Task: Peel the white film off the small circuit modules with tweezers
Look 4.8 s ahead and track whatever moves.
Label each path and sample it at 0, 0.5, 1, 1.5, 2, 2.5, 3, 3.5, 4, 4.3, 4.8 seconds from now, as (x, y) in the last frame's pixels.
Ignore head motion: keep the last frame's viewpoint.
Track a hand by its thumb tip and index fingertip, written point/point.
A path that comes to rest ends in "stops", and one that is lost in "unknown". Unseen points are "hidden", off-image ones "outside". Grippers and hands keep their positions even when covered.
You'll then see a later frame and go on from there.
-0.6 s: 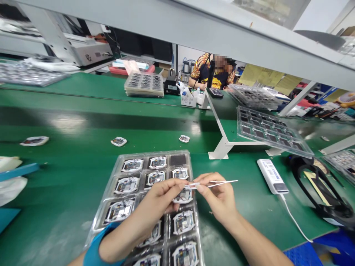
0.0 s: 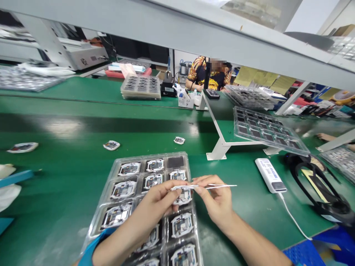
metal tweezers: (215, 186) (214, 192) (213, 198) (215, 189) (218, 176) (219, 176) (216, 179) (215, 183) (219, 203) (219, 202) (215, 191)
small white circuit module: (182, 194) (181, 194) (181, 196) (184, 194) (177, 167) (176, 161) stops
small white circuit module: (177, 176) (177, 176) (177, 176) (177, 176) (177, 176) (177, 176) (180, 179) (186, 195) (184, 199) (183, 202) (184, 199)
left hand: (187, 189)/(190, 185) (186, 187)/(189, 186) (187, 187)/(190, 187) (191, 196)/(192, 184) (181, 170)/(180, 163) (175, 169)/(173, 172) (181, 179)/(180, 180) (193, 195)/(197, 185) (188, 187)/(190, 191) (189, 188)/(191, 193) (191, 190)/(193, 192)
right hand: (195, 188)/(198, 188) (194, 191)/(194, 191) (193, 195)/(191, 198) (195, 190)/(196, 190) (204, 177)/(207, 176) (205, 176)/(207, 175) (205, 181)/(209, 178) (198, 186)/(202, 184) (192, 204)/(195, 204) (192, 202)/(194, 206) (193, 194)/(196, 194)

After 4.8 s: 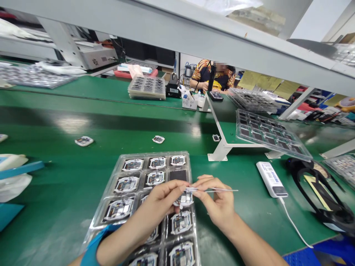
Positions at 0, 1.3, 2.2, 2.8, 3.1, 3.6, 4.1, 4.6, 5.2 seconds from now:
metal tweezers: (215, 191) (214, 193) (216, 178) (217, 179) (216, 179) (214, 183) (213, 188) (217, 202) (216, 192)
small white circuit module: (185, 197) (184, 194) (180, 177) stops
left hand: (192, 188)/(194, 191) (189, 187)/(192, 187) (182, 179)/(182, 171) (176, 194)/(173, 194) (183, 194)/(179, 194) (191, 192)/(195, 183) (190, 185)/(193, 185) (190, 187)/(190, 191) (194, 188)/(194, 193)
right hand: (194, 192)/(196, 192) (193, 193)/(194, 193) (203, 178)/(207, 177) (202, 179)/(207, 178) (206, 179)/(209, 180) (198, 185)/(201, 184) (195, 191)/(198, 191) (191, 201)/(193, 204) (194, 193)/(196, 194)

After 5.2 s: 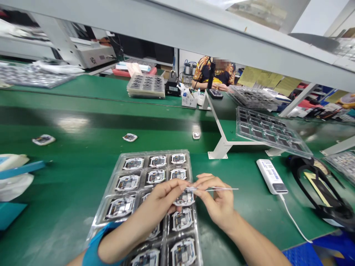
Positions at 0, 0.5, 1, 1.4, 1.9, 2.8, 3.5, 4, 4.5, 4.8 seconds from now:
metal tweezers: (216, 189) (214, 189) (214, 188) (214, 185) (215, 185) (216, 179) (219, 177) (214, 183) (212, 185) (218, 208)
small white circuit module: (182, 219) (182, 219) (182, 219) (182, 219) (182, 219) (182, 219) (183, 214) (184, 193) (184, 197) (181, 199)
left hand: (194, 186)/(194, 191) (193, 185)/(193, 192) (193, 184)/(192, 191) (192, 190)/(194, 188) (188, 185)/(192, 184) (181, 200)/(184, 187) (183, 213)/(180, 213) (191, 199)/(191, 182) (187, 186)/(191, 186) (185, 187)/(189, 189)
right hand: (194, 190)/(196, 191) (192, 192)/(194, 191) (194, 190)/(196, 191) (195, 187)/(198, 186) (195, 188)/(196, 187) (200, 180)/(203, 179) (207, 177)/(209, 177) (196, 186)/(200, 183) (196, 188)/(199, 187) (194, 204)/(193, 208)

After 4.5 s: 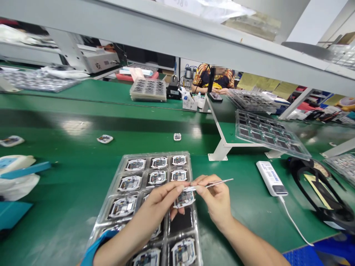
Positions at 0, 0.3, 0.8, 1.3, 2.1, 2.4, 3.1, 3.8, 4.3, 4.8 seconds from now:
metal tweezers: (212, 185) (217, 206) (215, 191) (213, 187) (214, 188) (212, 197) (211, 179) (212, 181) (215, 180) (215, 184)
small white circuit module: (185, 197) (181, 199) (182, 199) (182, 197) (183, 197) (181, 197) (182, 202) (181, 222) stops
small white circuit module: (183, 252) (183, 252) (183, 252) (183, 252) (183, 252) (183, 252) (183, 252) (183, 252) (184, 246) (184, 194)
left hand: (187, 186)/(191, 186) (186, 187)/(189, 190) (187, 187)/(191, 190) (187, 187)/(190, 188) (188, 192)/(189, 190) (187, 190)/(189, 190) (187, 208)/(186, 198) (182, 252)/(182, 237) (177, 236)/(182, 237) (190, 198)/(192, 184)
right hand: (196, 188)/(199, 187) (194, 203)/(193, 207) (195, 192)/(198, 193) (192, 193)/(195, 191) (196, 190)/(198, 191) (191, 196)/(192, 200) (198, 180)/(200, 181) (198, 184)/(201, 181) (203, 180)/(206, 180) (198, 186)/(202, 185)

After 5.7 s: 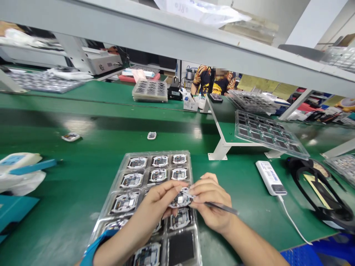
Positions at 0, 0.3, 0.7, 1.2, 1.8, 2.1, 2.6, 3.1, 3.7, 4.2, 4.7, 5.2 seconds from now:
metal tweezers: (216, 205) (214, 196) (211, 188) (211, 186) (211, 189) (212, 190) (212, 177) (209, 180) (209, 181) (206, 182) stops
small white circuit module: (181, 198) (181, 199) (181, 198) (181, 197) (180, 196) (180, 194) (180, 208) (178, 251) stops
small white circuit module: (147, 255) (147, 255) (147, 255) (147, 255) (147, 255) (147, 255) (147, 255) (147, 255) (147, 255) (147, 255) (145, 260) (144, 265)
left hand: (187, 185)/(190, 186) (186, 186)/(190, 187) (189, 186)/(191, 188) (188, 186)/(190, 189) (187, 189)/(190, 188) (185, 186)/(188, 186) (184, 221)/(186, 205) (162, 259)/(171, 243) (145, 262)/(141, 255) (145, 253)/(145, 254) unknown
right hand: (191, 203)/(191, 206) (192, 197)/(194, 199) (191, 192)/(195, 190) (192, 189)/(195, 190) (191, 190)/(193, 191) (190, 193)/(193, 190) (200, 179)/(203, 179) (199, 182)/(202, 181) (197, 184)/(200, 182) stops

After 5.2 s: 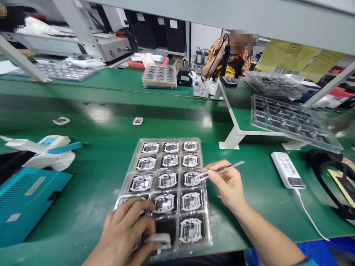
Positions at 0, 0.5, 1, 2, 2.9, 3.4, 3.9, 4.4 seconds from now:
metal tweezers: (219, 171) (224, 169) (222, 169) (225, 180) (223, 178) (223, 178) (223, 182) (224, 172)
small white circuit module: (159, 241) (191, 177) (195, 183) (190, 186) (192, 184) (193, 182) (192, 181) (184, 194)
left hand: (159, 232)/(152, 236) (198, 176)/(201, 166) (197, 174)/(203, 171) (195, 175)/(199, 177) (197, 174)/(200, 178) (197, 179)/(199, 175) (196, 175)/(198, 176) (191, 201)/(189, 187)
right hand: (208, 172)/(210, 171) (210, 169)/(214, 167) (205, 171)/(207, 170) (203, 183)/(205, 182) (202, 179)/(203, 181) (203, 178)/(204, 179) (201, 182)/(201, 182) (208, 175)/(211, 174)

